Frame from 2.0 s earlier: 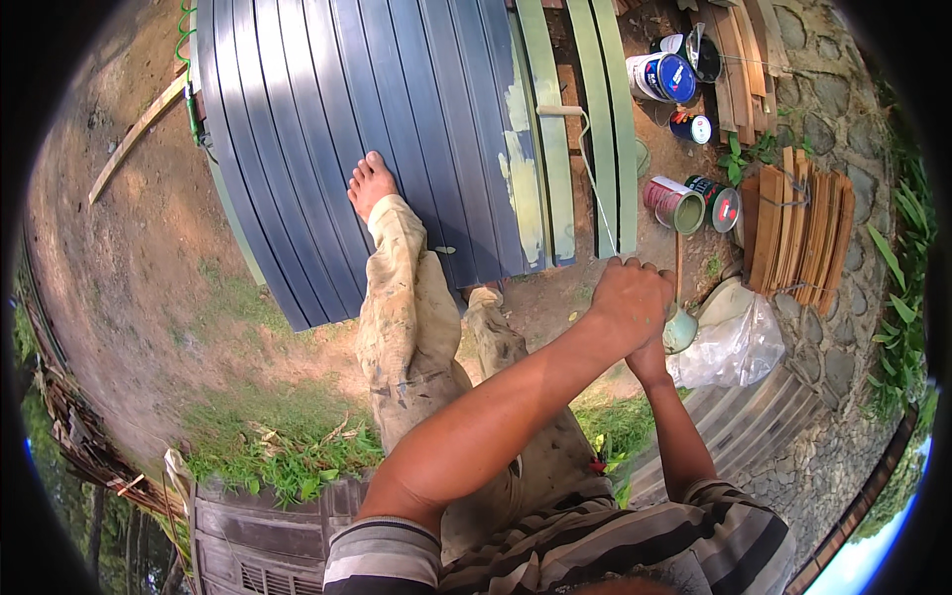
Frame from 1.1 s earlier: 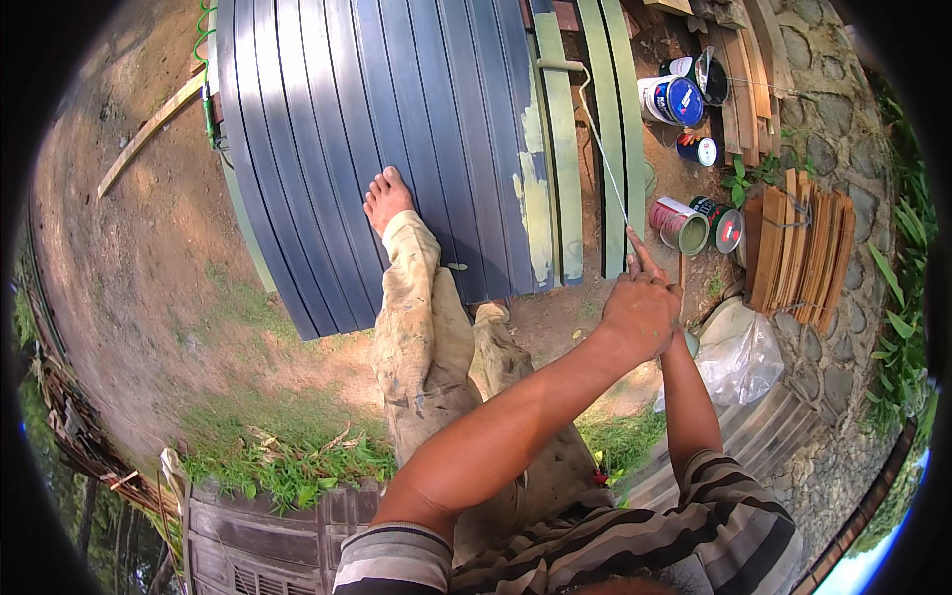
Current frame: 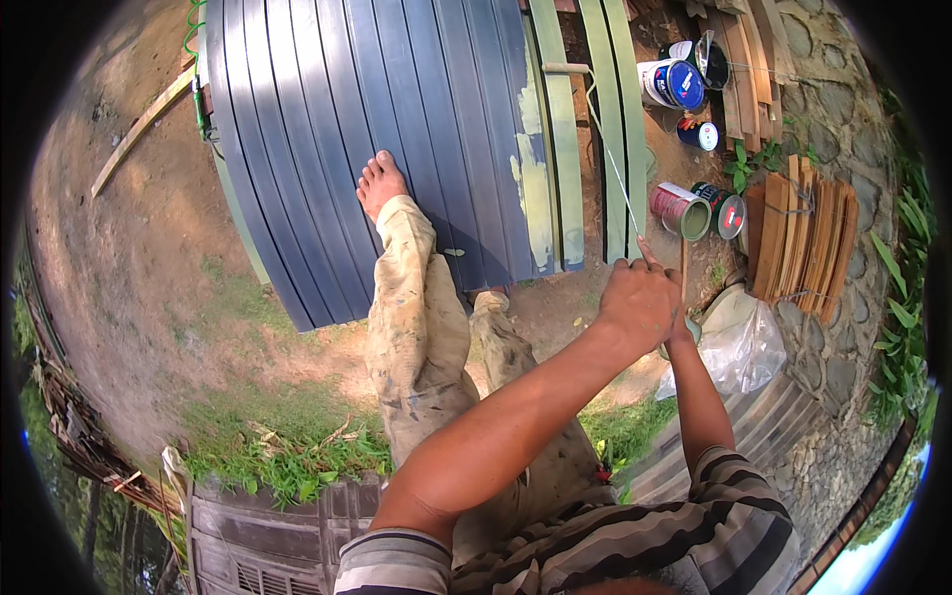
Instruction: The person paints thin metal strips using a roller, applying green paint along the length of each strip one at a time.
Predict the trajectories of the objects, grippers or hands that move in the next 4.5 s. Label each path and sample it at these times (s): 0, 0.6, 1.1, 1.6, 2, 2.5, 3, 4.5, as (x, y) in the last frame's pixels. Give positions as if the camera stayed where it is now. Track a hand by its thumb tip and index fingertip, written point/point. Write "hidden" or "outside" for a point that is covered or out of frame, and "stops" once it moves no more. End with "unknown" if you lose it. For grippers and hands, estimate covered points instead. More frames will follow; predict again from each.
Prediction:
long-handled paint roller: (608, 153) (607, 167) (597, 50) (602, 265) (601, 305) stops
left hand: (659, 308)/(658, 284) (656, 310)/(654, 287) (653, 309)/(650, 286) (656, 318)/(655, 298) (652, 337)/(655, 319) stops
right hand: (643, 277)/(642, 249) (632, 286)/(633, 258) (626, 129)/(624, 106) (635, 413)/(638, 389) (635, 438)/(637, 416) stops

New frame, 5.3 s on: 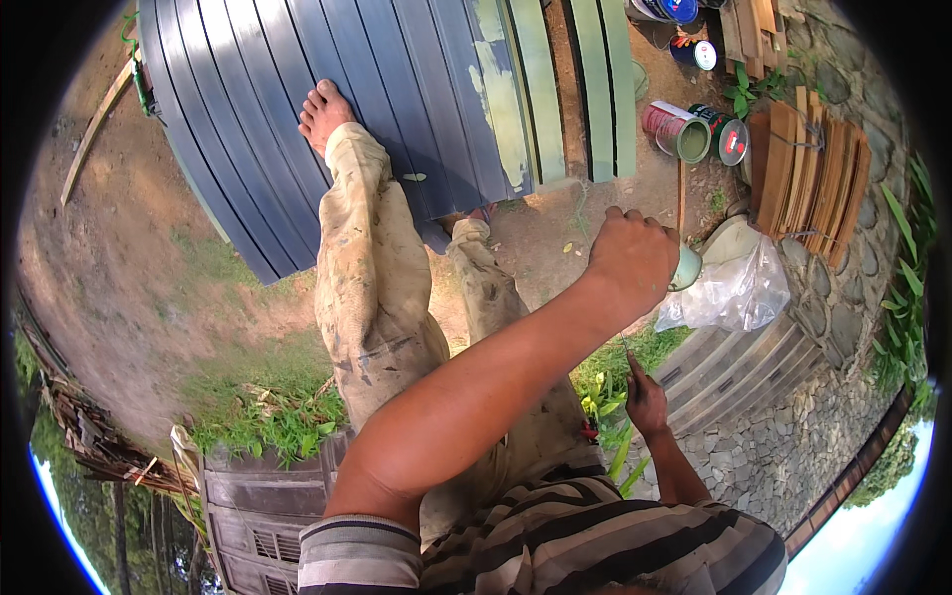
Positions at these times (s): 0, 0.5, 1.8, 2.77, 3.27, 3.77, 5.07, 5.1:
long-handled paint roller: (585, 223) (584, 211) (587, 165) (569, 32) outside outside outside outside
left hand: (649, 260)/(651, 243) (650, 258)/(652, 242) (648, 260)/(651, 236) (652, 195)/(657, 135) (632, 159)/(631, 108) (643, 156)/(637, 111) (634, 201)/(628, 166) (634, 202)/(628, 167)
right hand: (630, 376)/(631, 350) (629, 359)/(630, 331) (629, 311)/(629, 292) (616, 162)/(620, 119) outside (609, 3)/outside (616, 47)/(610, 20) (615, 39)/(609, 12)

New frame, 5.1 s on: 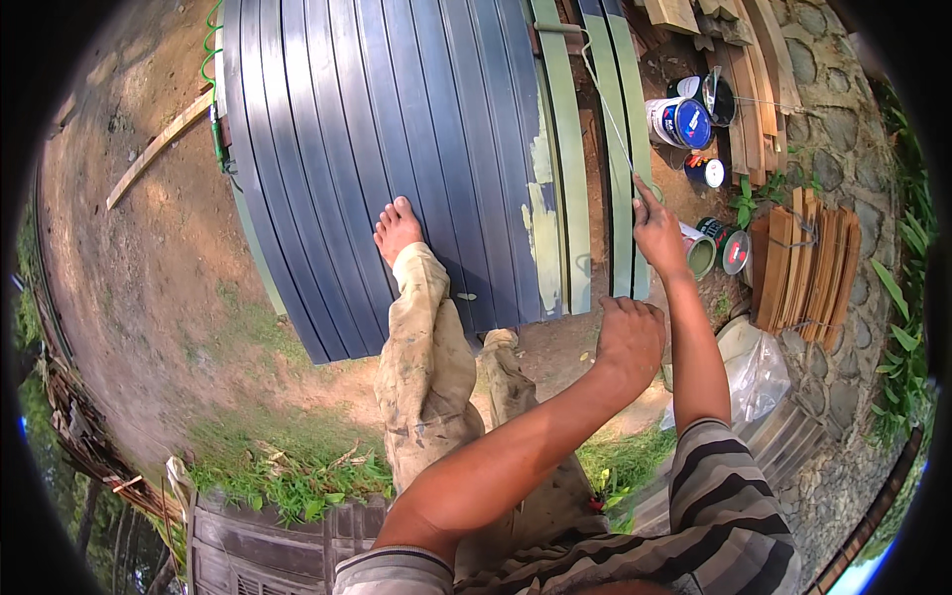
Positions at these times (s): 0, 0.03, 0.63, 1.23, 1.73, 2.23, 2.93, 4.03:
long-handled paint roller: (608, 113) (607, 95) (604, 102) (616, 289) (582, 372) (587, 360) (626, 404) (619, 413)
green-painted metal strip: (567, 128) (567, 128) (567, 128) (567, 128) (567, 128) (567, 128) (545, 171) (544, 141)
left hand: (643, 338)/(641, 309) (643, 338)/(641, 310) (644, 347)/(644, 316) (650, 359)/(651, 332) (641, 371)/(643, 348) (635, 382)/(634, 363) (564, 294)/(557, 288) (564, 294)/(558, 290)
right hand: (640, 201)/(636, 175) (639, 194)/(636, 168) (637, 201)/(635, 178) (622, 425)/(629, 403) (610, 490)/(615, 466) (609, 484)/(615, 461) (579, 473)/(594, 461) (583, 471)/(595, 459)

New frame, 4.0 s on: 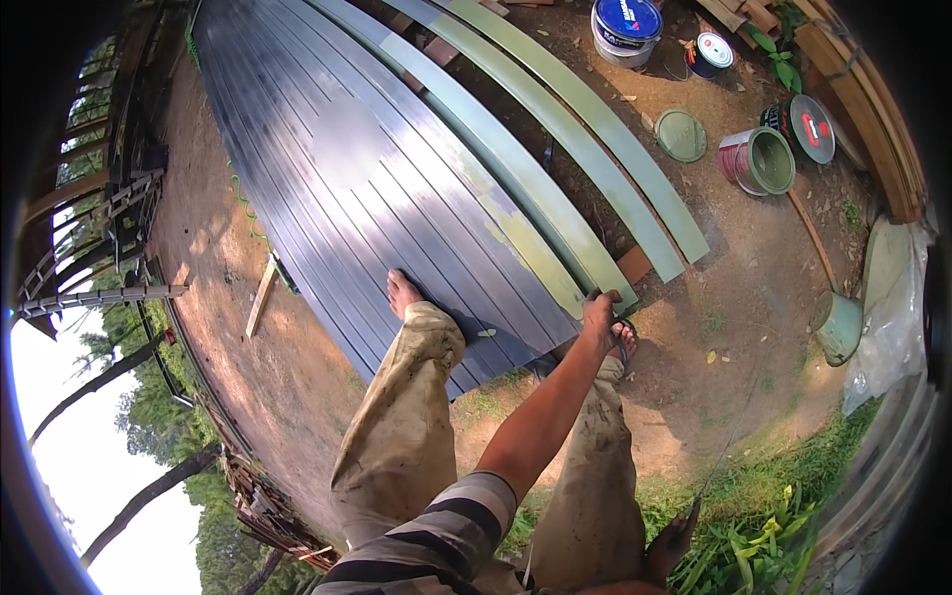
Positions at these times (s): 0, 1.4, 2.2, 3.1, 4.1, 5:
long-handled paint roller: (733, 431) (717, 463) (742, 422) (671, 396) (651, 399) (650, 393)
green-painted metal strip: (498, 146) (530, 141) (553, 166) stops
left hand: (615, 295)/(614, 292) (626, 294)/(628, 290) (584, 325)/(587, 321) (588, 351)/(596, 344) (609, 498)/(614, 476) (595, 488)/(614, 461)
right hand: (680, 520)/(702, 502) (678, 519)/(701, 501) (675, 522)/(698, 504) (666, 534)/(680, 510) (682, 520)/(684, 490) (685, 517)/(687, 487)

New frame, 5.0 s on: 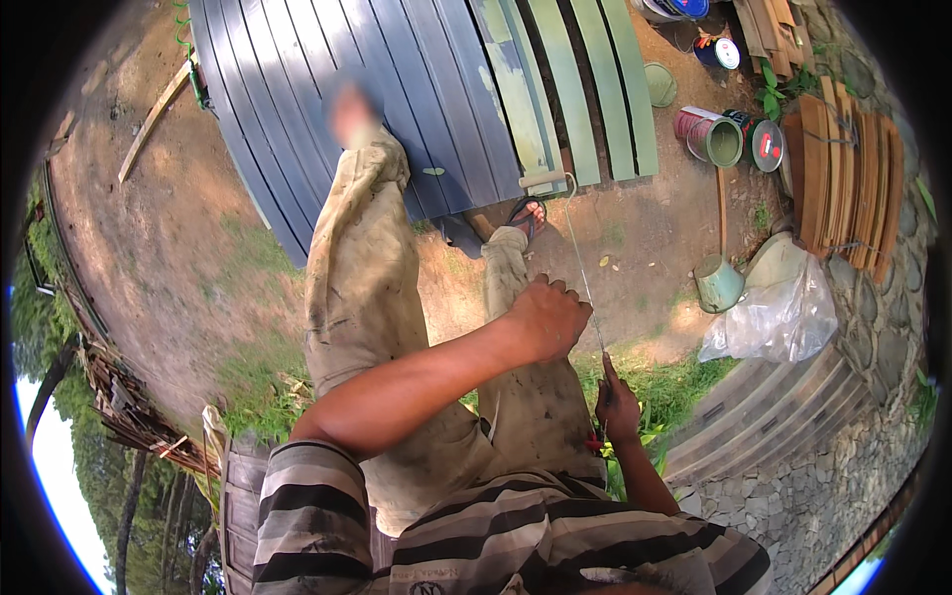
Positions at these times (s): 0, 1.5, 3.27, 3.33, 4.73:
long-handled paint roller: (580, 265) (584, 244) (583, 235) (584, 248) (560, 164)
right hand: (602, 383)/(607, 354) (605, 369)/(612, 339) (605, 358)/(610, 327) (606, 368)/(611, 337) (591, 288)/(593, 250)

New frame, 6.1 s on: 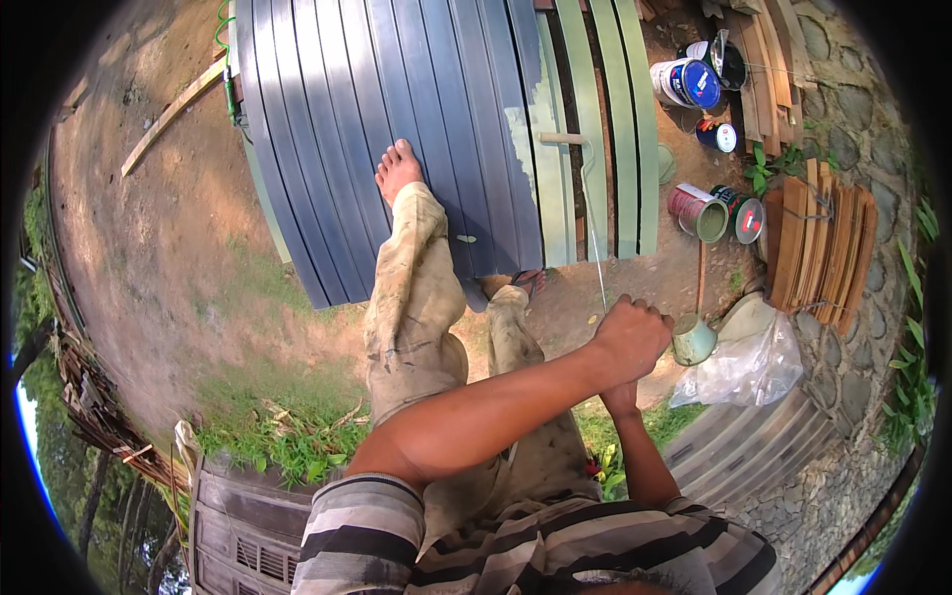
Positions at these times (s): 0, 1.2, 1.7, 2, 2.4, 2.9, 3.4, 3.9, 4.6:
long-handled paint roller: (592, 231) (581, 153) (581, 144) (588, 184) (587, 167) (571, 164) (590, 149) (549, 271) (494, 285)
left hand: (648, 342)/(650, 331) (648, 312)/(652, 298) (650, 312)/(653, 300) (654, 312)/(657, 297) (652, 310)/(653, 293) (637, 306)/(646, 286) (623, 309)/(638, 280) (521, 379)/(519, 363) (532, 400)/(530, 387)
right hand: (593, 361)/(608, 337) (605, 297)/(612, 267) (611, 288)/(615, 252) (613, 304)/(615, 266) (611, 274)/(610, 234) (600, 257)/(600, 223) (578, 277)/(594, 244) (581, 384)/(588, 367) (556, 372)/(563, 358)

